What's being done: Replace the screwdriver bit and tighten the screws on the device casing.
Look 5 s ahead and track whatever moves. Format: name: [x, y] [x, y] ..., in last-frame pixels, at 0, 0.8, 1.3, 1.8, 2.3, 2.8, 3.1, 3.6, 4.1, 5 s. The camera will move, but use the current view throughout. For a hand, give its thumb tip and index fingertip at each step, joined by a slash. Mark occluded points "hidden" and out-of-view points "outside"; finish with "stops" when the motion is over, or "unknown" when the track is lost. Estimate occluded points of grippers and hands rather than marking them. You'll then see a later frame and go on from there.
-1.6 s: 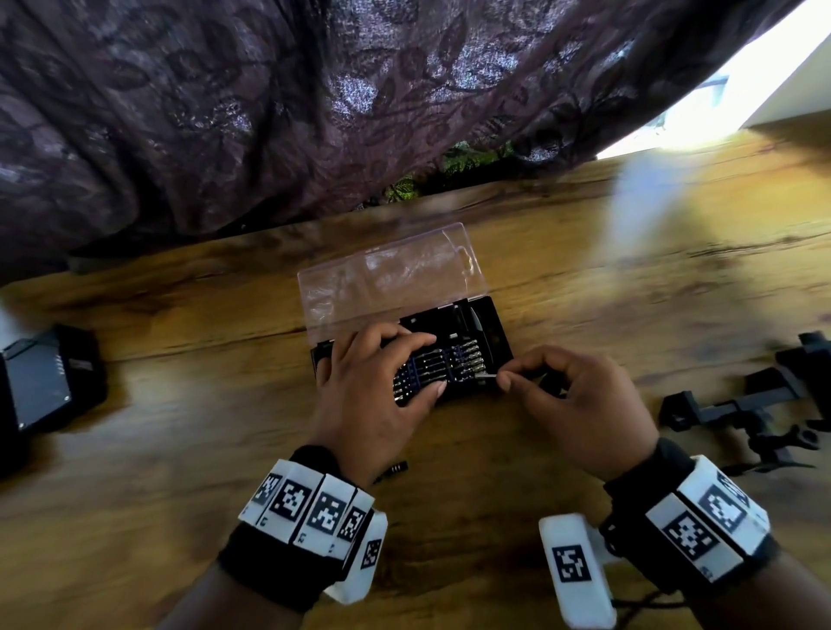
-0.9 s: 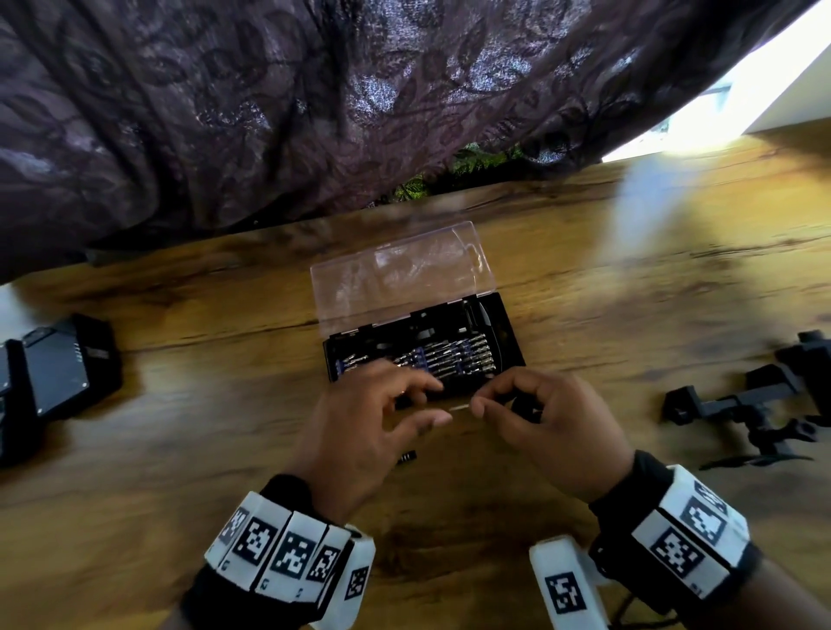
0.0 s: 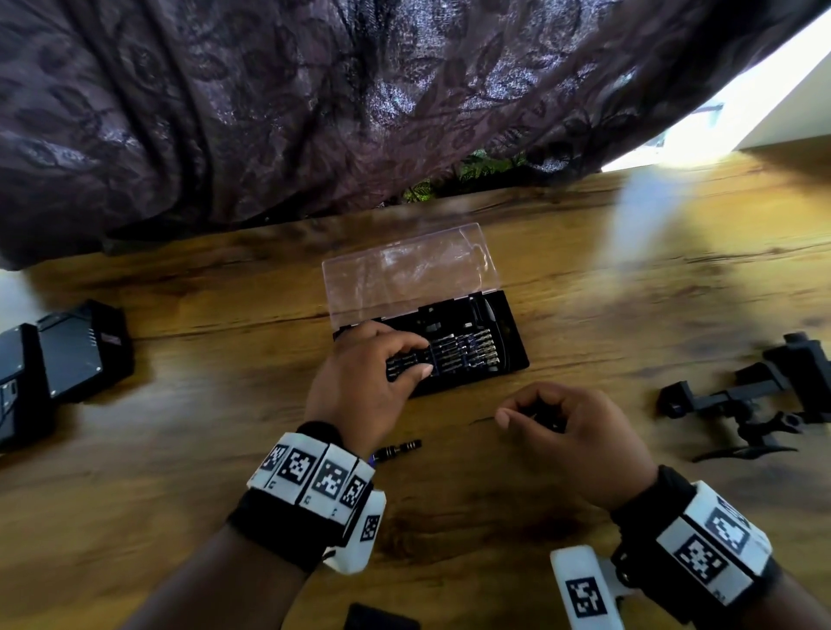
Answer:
small metal screwdriver bit: [486, 418] [503, 369] [495, 360] [478, 349] hidden hidden hidden hidden hidden hidden
left hand: [431, 366]/[428, 341] [467, 375]/[462, 322] [468, 377]/[460, 327] [468, 376]/[462, 328] [470, 375]/[462, 326] [469, 373]/[462, 327] [469, 372]/[462, 326] [468, 374]/[462, 326] [466, 376]/[475, 330] [471, 372]/[478, 336]
right hand: [501, 419]/[501, 419] [519, 367]/[519, 368] [507, 360]/[508, 361] [485, 351]/[483, 348] [486, 358]/[482, 355] [481, 348]/[478, 348] [475, 349]/[472, 353] [522, 337]/[513, 328] [490, 356]/[483, 348] [480, 357]/[477, 360]

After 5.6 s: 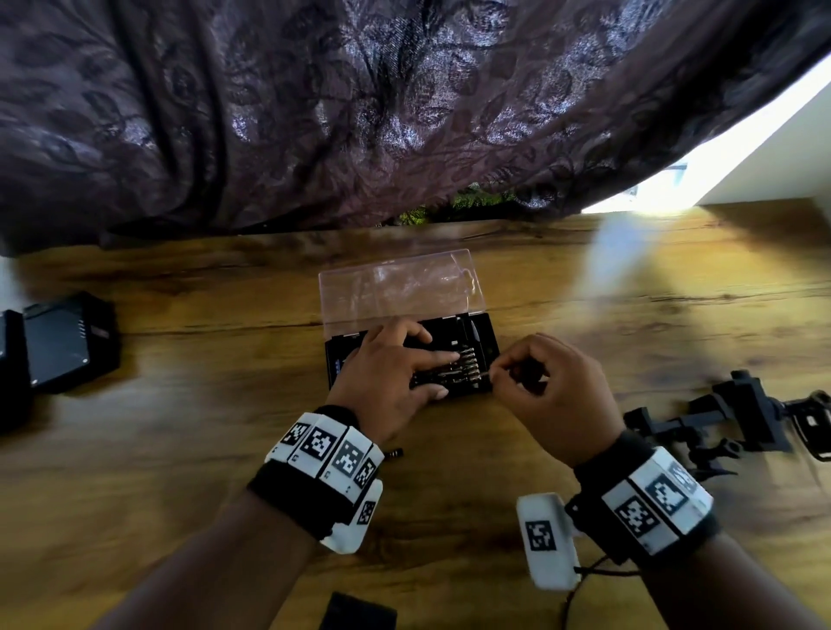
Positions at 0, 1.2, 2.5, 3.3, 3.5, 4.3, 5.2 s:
blue and black screwdriver: [392, 455] [274, 489] [98, 571] [163, 534] [264, 501] [498, 385] [533, 397]
small metal screwdriver bit: [483, 374] [366, 476] [172, 541] [231, 488] hidden hidden hidden
left hand: [447, 389]/[459, 349] [324, 500]/[330, 465] [114, 581]/[171, 558] [194, 552]/[209, 539] [282, 510]/[274, 496] [321, 321]/[315, 312] [329, 346]/[333, 335]
right hand: [495, 375]/[499, 378] [399, 475]/[393, 469] [202, 539]/[199, 549] [248, 549]/[264, 475] [265, 584]/[293, 502] [486, 435]/[478, 417] [513, 454]/[500, 430]

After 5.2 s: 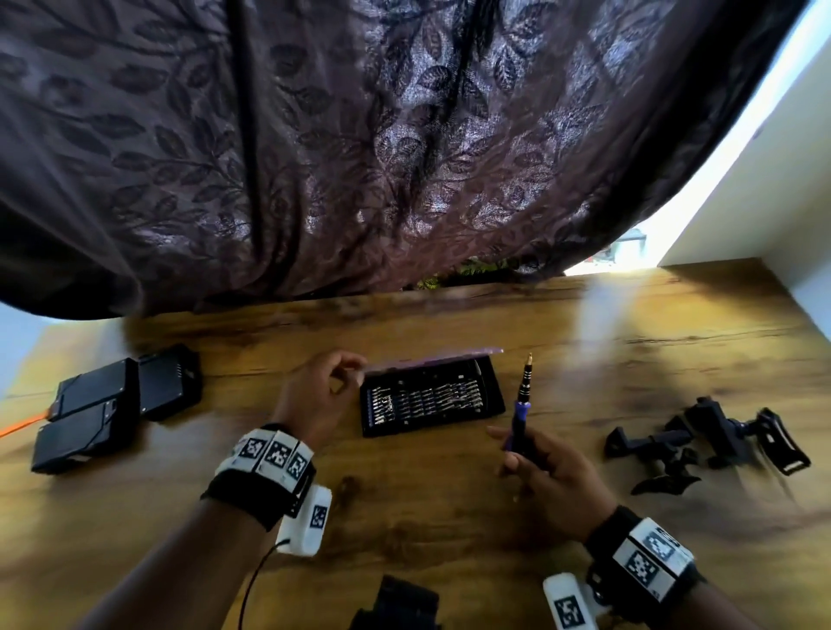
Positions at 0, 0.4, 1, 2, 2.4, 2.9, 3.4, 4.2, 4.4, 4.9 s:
black bit case with clear lid: [432, 394] [438, 387] [469, 381] [455, 375] stops
blue and black screwdriver: [521, 414] [531, 430] [469, 435] [237, 477] [300, 490] [392, 499] [397, 493] [389, 507] [397, 497] [444, 464]
small black device casing: [169, 381] [169, 381] [169, 381] [170, 381] [198, 378] [323, 496] [318, 543] [318, 543] [318, 543] [344, 526]
left hand: [362, 377]/[366, 367] [391, 426]/[387, 390] [433, 452]/[414, 386] [174, 366]/[139, 351] [208, 384]/[181, 349] [328, 534]/[343, 436] [320, 476]/[326, 452] [299, 510]/[308, 498] [309, 514]/[318, 496] [337, 546]/[353, 478]
right hand: [508, 461]/[496, 441] [520, 483]/[512, 469] [472, 489]/[465, 489] [228, 549]/[267, 488] [294, 561]/[324, 517] [412, 571]/[419, 515] [434, 518]/[423, 487] [442, 502]/[434, 486] [434, 517]/[438, 474] [469, 457]/[481, 417]

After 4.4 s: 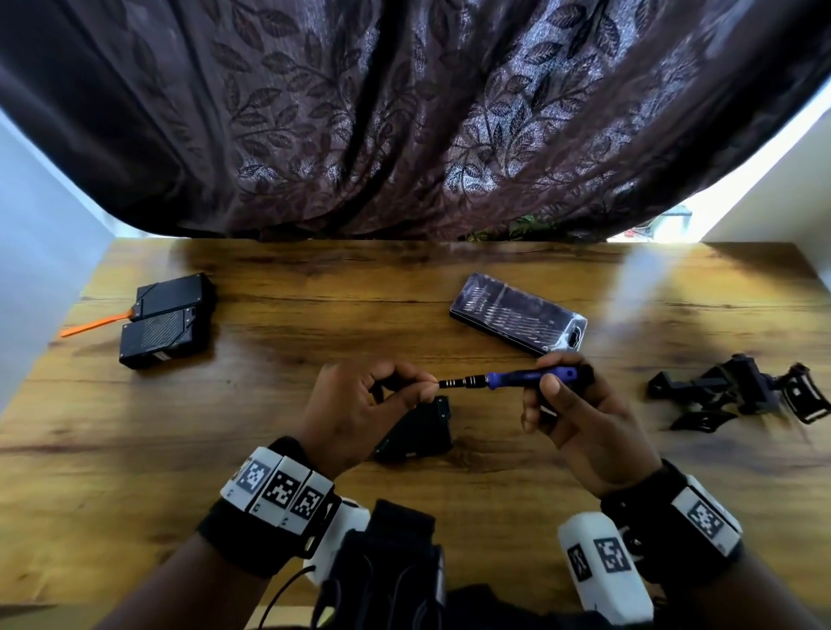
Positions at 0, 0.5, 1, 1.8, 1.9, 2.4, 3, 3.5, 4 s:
blue and black screwdriver: [509, 379] [525, 374] [500, 370] [455, 358] [445, 361] [432, 373] [452, 367] [453, 369] [454, 361]
small black device casing: [415, 430] [420, 428] [421, 427] [422, 425] [421, 425] [423, 420] stops
left hand: [429, 389]/[430, 380] [415, 443]/[428, 389] [411, 445]/[440, 397] [413, 441]/[443, 397] [413, 440]/[444, 396] [415, 434]/[448, 393] stops
right hand: [555, 387]/[538, 370] [552, 367]/[564, 336] [515, 364]/[527, 332] [460, 354]/[444, 312] [447, 349]/[422, 322] [423, 357]/[425, 359] [451, 358]/[438, 334] [450, 364]/[429, 334] [445, 362]/[432, 330]

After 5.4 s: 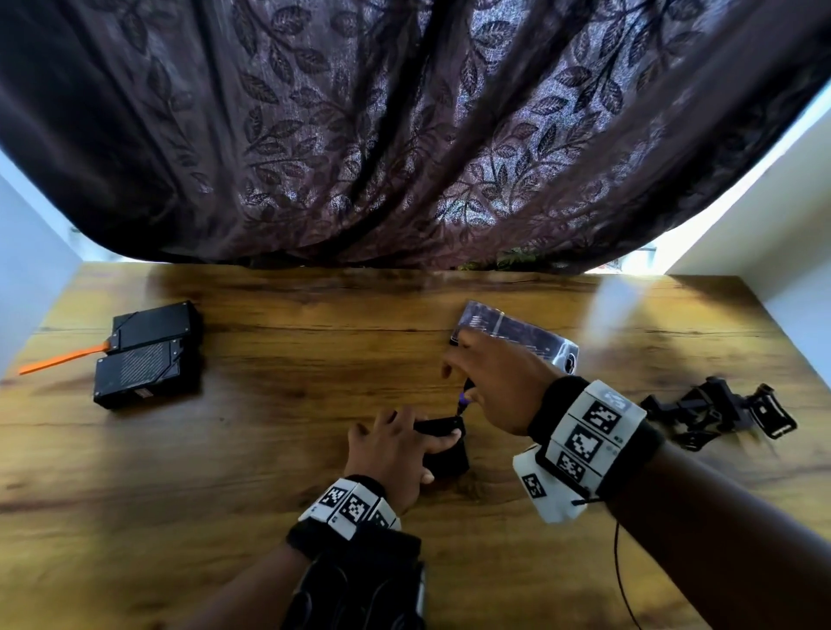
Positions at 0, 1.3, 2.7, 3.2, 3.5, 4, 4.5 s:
blue and black screwdriver: [466, 392] [478, 378] [477, 374] [474, 380] [481, 388] [472, 379] [504, 368]
right hand: [469, 396]/[446, 373] [452, 371]/[485, 370] [461, 397]/[464, 385] [450, 403]/[452, 396] [463, 414]/[460, 411] [446, 404]/[457, 403] [472, 395]/[474, 391]

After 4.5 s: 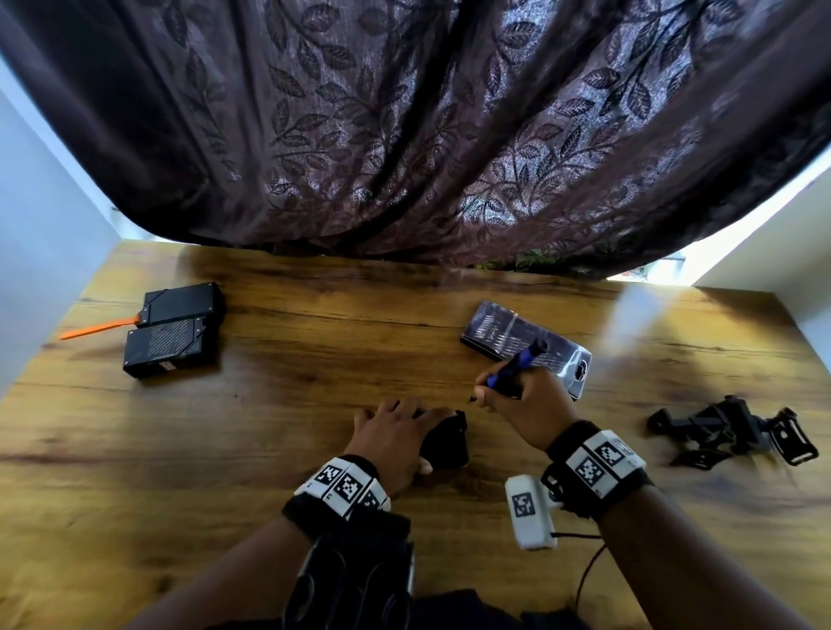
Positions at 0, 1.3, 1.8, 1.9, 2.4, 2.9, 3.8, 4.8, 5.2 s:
blue and black screwdriver: [510, 369] [522, 393] [517, 393] [518, 393] [489, 391] [481, 387] [487, 400] [470, 404] [471, 411]
left hand: [428, 461]/[455, 405] [429, 453]/[465, 425] [429, 455]/[466, 425] [428, 456]/[465, 424] [438, 460]/[456, 413] [491, 383]/[489, 363] [434, 446]/[452, 393] [423, 449]/[457, 409] [422, 451]/[457, 410]
right hand: [477, 393]/[479, 390] [488, 409]/[492, 402] [481, 409]/[488, 401] [481, 410]/[488, 402] [459, 414]/[479, 415] [456, 423]/[464, 397] [480, 365]/[510, 388] [476, 406]/[452, 382] [467, 401]/[469, 386]

